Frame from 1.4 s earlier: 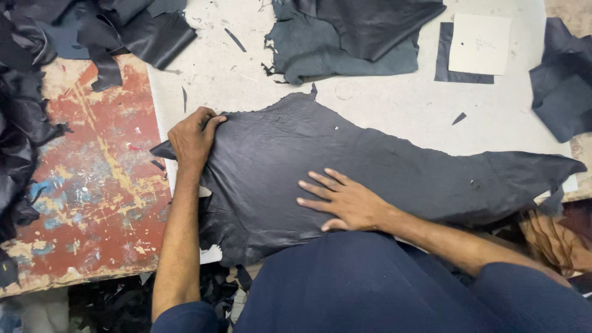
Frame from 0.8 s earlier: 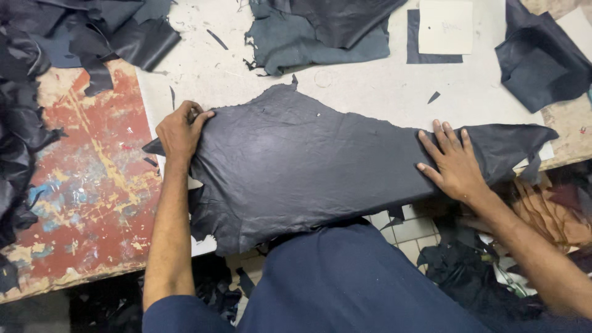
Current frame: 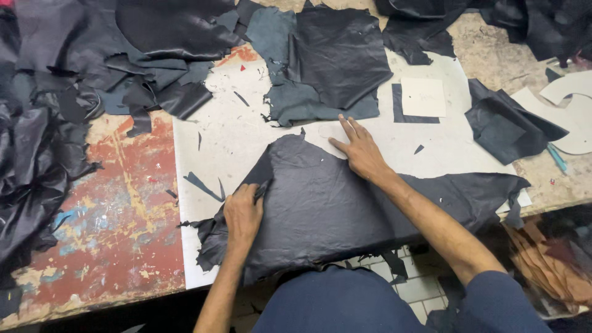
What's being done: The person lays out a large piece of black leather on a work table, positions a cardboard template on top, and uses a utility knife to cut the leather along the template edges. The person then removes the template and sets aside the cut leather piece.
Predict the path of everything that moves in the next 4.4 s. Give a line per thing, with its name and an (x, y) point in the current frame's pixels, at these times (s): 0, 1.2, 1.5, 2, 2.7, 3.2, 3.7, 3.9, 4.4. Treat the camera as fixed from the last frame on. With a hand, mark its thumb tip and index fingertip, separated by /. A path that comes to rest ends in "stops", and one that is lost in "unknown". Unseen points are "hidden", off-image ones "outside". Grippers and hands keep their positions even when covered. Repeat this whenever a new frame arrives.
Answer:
large black leather hide: (338, 208) (324, 150) (321, 145) (301, 138) (301, 138) (315, 166) (368, 187) (315, 229) (304, 162)
smaller black leather piece: (340, 54) (313, 92) (312, 93) (301, 53) (291, 16) (301, 29) stops
blue-grey suede leather scrap: (282, 74) (262, 120) (260, 127) (256, 70) outside (253, 10) stops
left hand: (260, 197)/(257, 187) (256, 217)/(252, 201) (257, 218)/(252, 203) (257, 219)/(253, 202) (254, 221)/(251, 202) (244, 206)/(244, 190) (304, 259)/(270, 231) (299, 271)/(281, 247) (163, 123)/(139, 106)
right hand: (350, 148)/(332, 139) (323, 230)/(317, 224) (316, 207)/(309, 181) unknown

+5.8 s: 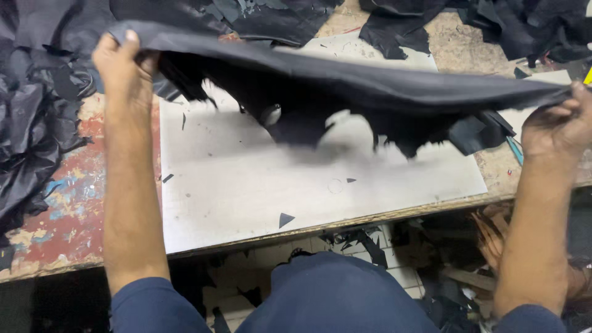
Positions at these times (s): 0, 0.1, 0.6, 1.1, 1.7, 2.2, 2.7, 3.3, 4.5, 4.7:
large black leather hide: (324, 83) (311, 17) (265, 127) (281, 154) (283, 147) (274, 149) stops
smaller black leather piece: (287, 19) (287, 19) (287, 19) (287, 19) (287, 19) (287, 19) (287, 19) (287, 19) (286, 11) (286, 31)
left hand: (132, 29)/(132, 22) outside (123, 142)/(107, 131) (240, 150)/(206, 132) (422, 209)/(431, 179) (201, 152)/(176, 137) (198, 155)/(174, 139) (133, 179)/(106, 187) (125, 169)/(107, 178) (211, 155)/(190, 144)
right hand: (578, 86)/(582, 92) outside/(591, 72) (413, 156)/(411, 139) (408, 174)/(406, 164) (411, 186)/(410, 174) (321, 181)/(328, 145) (259, 225)/(239, 190) (240, 154)/(221, 133) (295, 40)/(285, 31) (291, 66)/(288, 63)

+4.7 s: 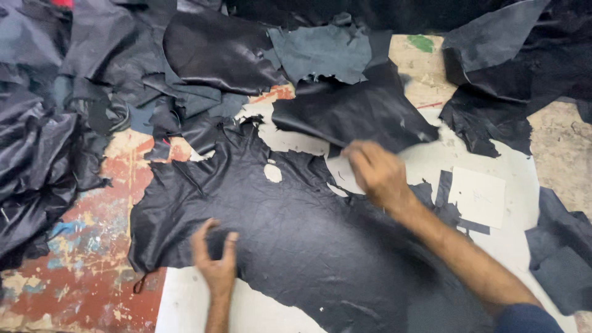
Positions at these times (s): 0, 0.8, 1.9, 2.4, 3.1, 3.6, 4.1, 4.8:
smaller black leather piece: (356, 111) (327, 280) (452, 262) (431, 267) (393, 268) (367, 259) (377, 270) (406, 272)
left hand: (235, 234)/(213, 220) (266, 330)/(232, 314) (356, 263)/(334, 255) (339, 251)/(329, 247) (313, 294)/(306, 295) (295, 298)/(289, 298) (306, 294)/(300, 293) (322, 292)/(314, 292)
right hand: (354, 159)/(351, 155) (414, 295)/(426, 276) outside/(512, 322) outside outside outside outside outside

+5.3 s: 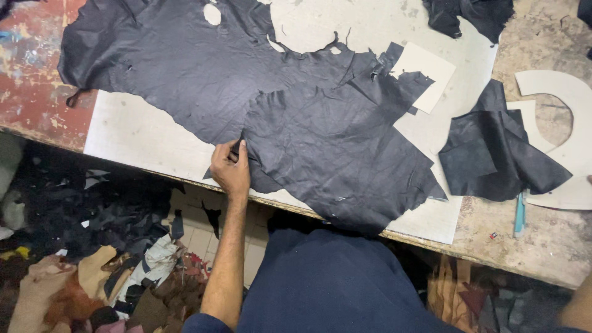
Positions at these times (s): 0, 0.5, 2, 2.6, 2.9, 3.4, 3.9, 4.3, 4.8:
smaller black leather piece: (338, 148) (339, 145) (338, 160) stops
arch-shaped cardboard template with yellow printed back: hidden hidden (328, 130) (346, 130) (347, 129) (334, 129) (349, 131) (349, 127) (350, 132)
left hand: (244, 143)/(239, 142) (242, 142)/(237, 141) (249, 153)/(250, 141) (288, 177)/(263, 153) (291, 178)/(261, 154) (289, 181)/(261, 158) (291, 182)/(263, 159) stops

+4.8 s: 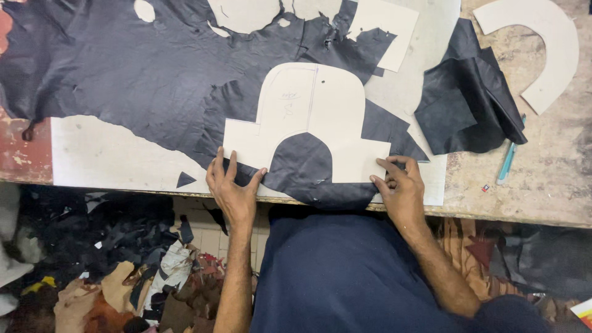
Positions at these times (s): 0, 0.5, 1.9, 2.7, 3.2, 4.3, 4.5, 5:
arch-shaped cardboard template with yellow printed back: (310, 109) (309, 108) (307, 114) (333, 96) (307, 94) (311, 118) (311, 119) (308, 112)
left hand: (265, 173)/(234, 155) (265, 173)/(237, 155) (235, 162)/(227, 150) (241, 166)/(234, 153) (297, 188)/(293, 163) (241, 148)/(247, 132) (242, 148)/(243, 131) (233, 136)/(217, 115)
right hand: (372, 178)/(378, 160) (372, 179)/(371, 159) (380, 185)/(377, 163) (408, 149)/(404, 142) (371, 168)/(356, 160) (378, 185)/(381, 166) (378, 185)/(381, 166) (373, 184)/(377, 164)

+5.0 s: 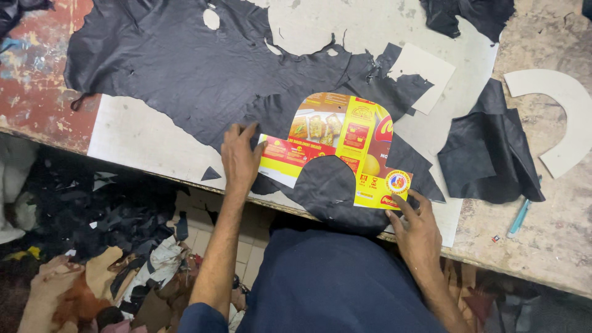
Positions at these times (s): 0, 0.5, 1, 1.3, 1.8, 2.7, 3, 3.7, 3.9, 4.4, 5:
left hand: (265, 145)/(255, 123) (240, 153)/(235, 136) (238, 153)/(231, 142) (237, 153)/(229, 141) (253, 162)/(263, 146) (258, 172)/(265, 150) (267, 174)/(285, 148) (268, 175)/(292, 152) (278, 177)/(292, 153) (271, 173)/(293, 152) (268, 176)/(291, 153)
right hand: (388, 215)/(395, 197) (375, 209)/(384, 181) (375, 202)/(387, 179) (376, 201)/(388, 172) (375, 200)/(388, 167) (383, 212)/(397, 190) (398, 194)/(408, 174) (394, 207)/(404, 186) (397, 201)/(406, 182) (399, 207)/(407, 193) (398, 211)/(405, 196)

